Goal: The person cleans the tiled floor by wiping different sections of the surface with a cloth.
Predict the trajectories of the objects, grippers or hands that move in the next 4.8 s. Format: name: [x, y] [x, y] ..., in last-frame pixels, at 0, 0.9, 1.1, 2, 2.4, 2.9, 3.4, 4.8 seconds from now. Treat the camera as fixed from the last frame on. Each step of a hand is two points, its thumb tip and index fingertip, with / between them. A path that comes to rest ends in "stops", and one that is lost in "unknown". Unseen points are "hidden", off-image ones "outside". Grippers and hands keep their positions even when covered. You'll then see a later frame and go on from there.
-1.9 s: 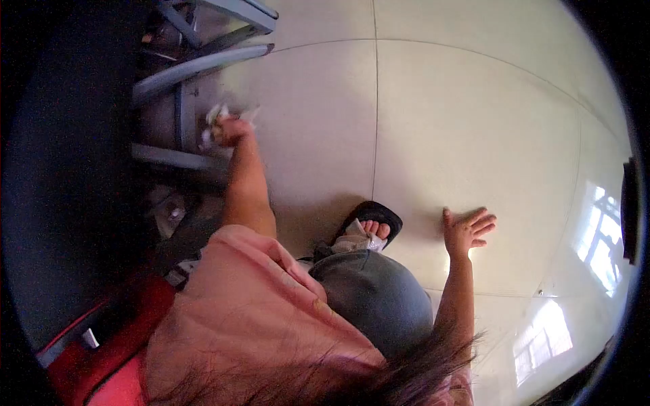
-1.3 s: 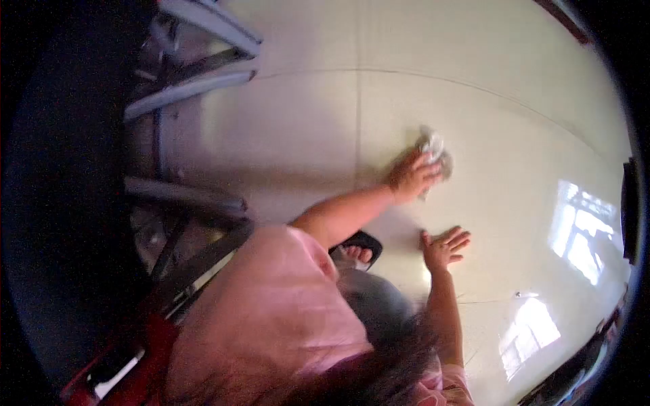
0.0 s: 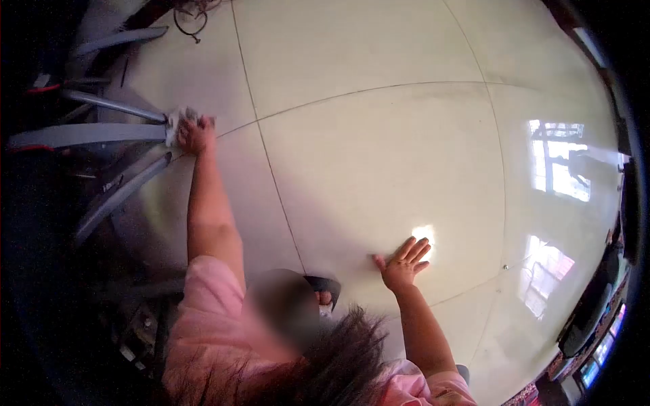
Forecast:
white cleaning cloth: [180, 126] [260, 83] [268, 66] [436, 234] [451, 218] [426, 179] [509, 207] [421, 264]
left hand: [198, 117]/[183, 116] [278, 91]/[265, 75] [291, 64]/[269, 62] [403, 258]/[430, 236] [332, 227]/[342, 190] [310, 220]/[292, 163] [311, 221]/[293, 162] [306, 216]/[288, 160]
right hand: [375, 257]/[414, 239] [374, 256]/[411, 239] [377, 257]/[413, 239] [379, 273]/[395, 252] [429, 224]/[445, 209] [424, 211]/[427, 198] [498, 209]/[505, 197] [407, 290]/[412, 276]

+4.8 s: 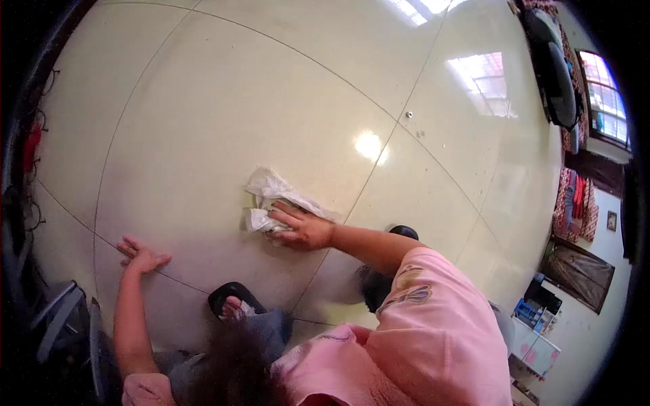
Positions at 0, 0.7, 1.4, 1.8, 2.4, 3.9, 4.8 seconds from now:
white cleaning cloth: [274, 203] [445, 155] [430, 107] [427, 88] [475, 114] [463, 264] [502, 216]
left hand: [167, 258]/[124, 237] [172, 251]/[140, 209] unknown
right hand: [288, 236]/[274, 222] [451, 181]/[439, 168] [427, 128]/[424, 113] [421, 110]/[421, 96] [471, 131]/[473, 120] [459, 252]/[463, 258] [497, 217]/[503, 216]

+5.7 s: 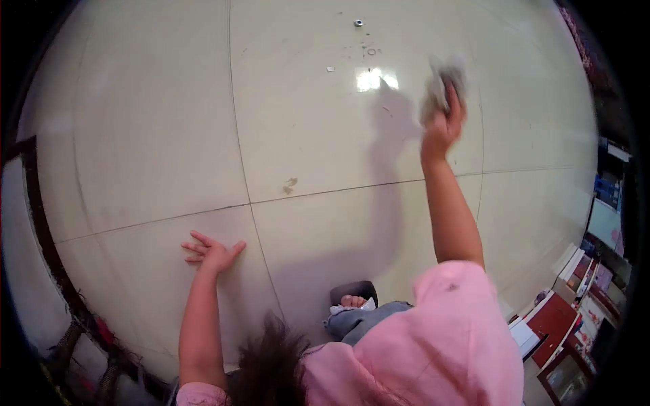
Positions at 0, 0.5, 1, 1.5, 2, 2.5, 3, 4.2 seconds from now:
white cleaning cloth: [444, 86] [362, 38] [293, 152] [226, 332] [177, 272] [169, 326] [170, 319] [105, 272]
left hand: [243, 243]/[190, 232] [242, 245]/[190, 232] [240, 249]/[189, 235] [226, 378]/[224, 375] [234, 357]/[229, 353] [178, 342]/[166, 348] [184, 347]/[166, 346] [186, 346]/[166, 345]
right hand: [440, 108]/[449, 83] [369, 58]/[369, 34] [314, 168]/[309, 163] [244, 341]/[240, 343] [187, 275]/[174, 266] [186, 333]/[180, 335] [189, 330]/[185, 329] [114, 276]/[110, 272]

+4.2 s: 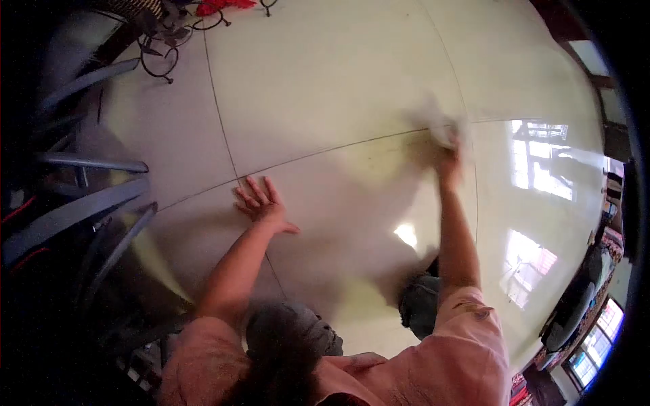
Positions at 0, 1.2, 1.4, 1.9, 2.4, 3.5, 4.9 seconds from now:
white cleaning cloth: [439, 130] [469, 182] [331, 135] [490, 222] [409, 133] [392, 59] outside
left hand: [295, 231]/[262, 177] [292, 227]/[259, 175] [291, 230]/[261, 176] [290, 228]/[262, 176] [293, 232]/[261, 179] [364, 106]/[345, 93] [379, 100]/[354, 84]
right hand: [439, 153]/[438, 140] [462, 193]/[470, 183] [320, 177]/[315, 157] [478, 221]/[486, 218] [398, 164]/[401, 144] [377, 87]/[374, 68] outside

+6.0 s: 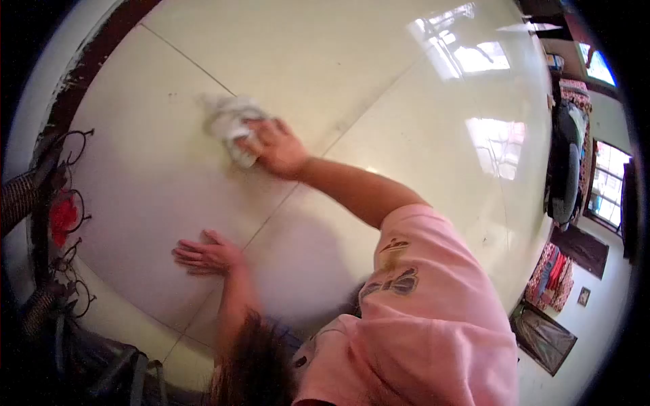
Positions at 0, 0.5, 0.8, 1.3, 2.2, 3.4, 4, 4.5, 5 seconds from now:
white cleaning cloth: [236, 126] [454, 166] [350, 191] [480, 187] [466, 187] [460, 185] [458, 186] [508, 189] [487, 155]
right hand: [264, 158]/[247, 140] [444, 176]/[449, 165] [353, 233]/[347, 217] [470, 194]/[479, 185] [456, 204]/[463, 192] [458, 207]/[459, 195] [457, 209]/[461, 203] [508, 193]/[508, 189] [483, 172]/[485, 167]

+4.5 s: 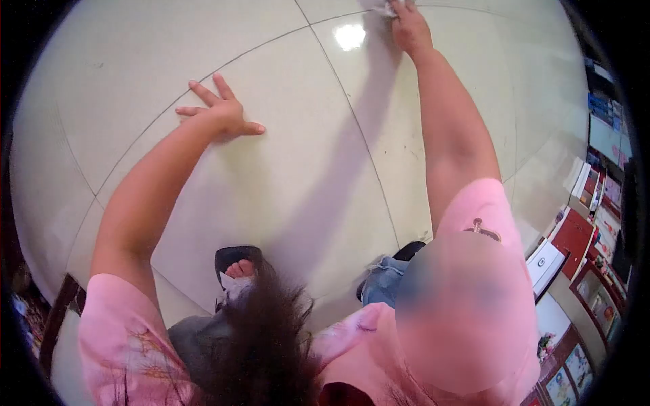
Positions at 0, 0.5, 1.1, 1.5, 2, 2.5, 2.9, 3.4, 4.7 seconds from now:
white cleaning cloth: [386, 8] [258, 101] [346, 195] [396, 26] [453, 228] [434, 77] [429, 29] [489, 155] [482, 239]
left hand: [261, 127]/[214, 76] [239, 134]/[219, 81] [243, 136]/[217, 78] [242, 136]/[216, 79] [302, 113]/[279, 49] unknown
right hand: [393, 17]/[387, 7] [289, 125]/[281, 119] [368, 221]/[360, 214] [407, 48]/[400, 33] [450, 225]/[463, 221] [409, 79]/[426, 70] [444, 44]/[453, 27] [479, 151]/[490, 157] [479, 227]/[478, 232]

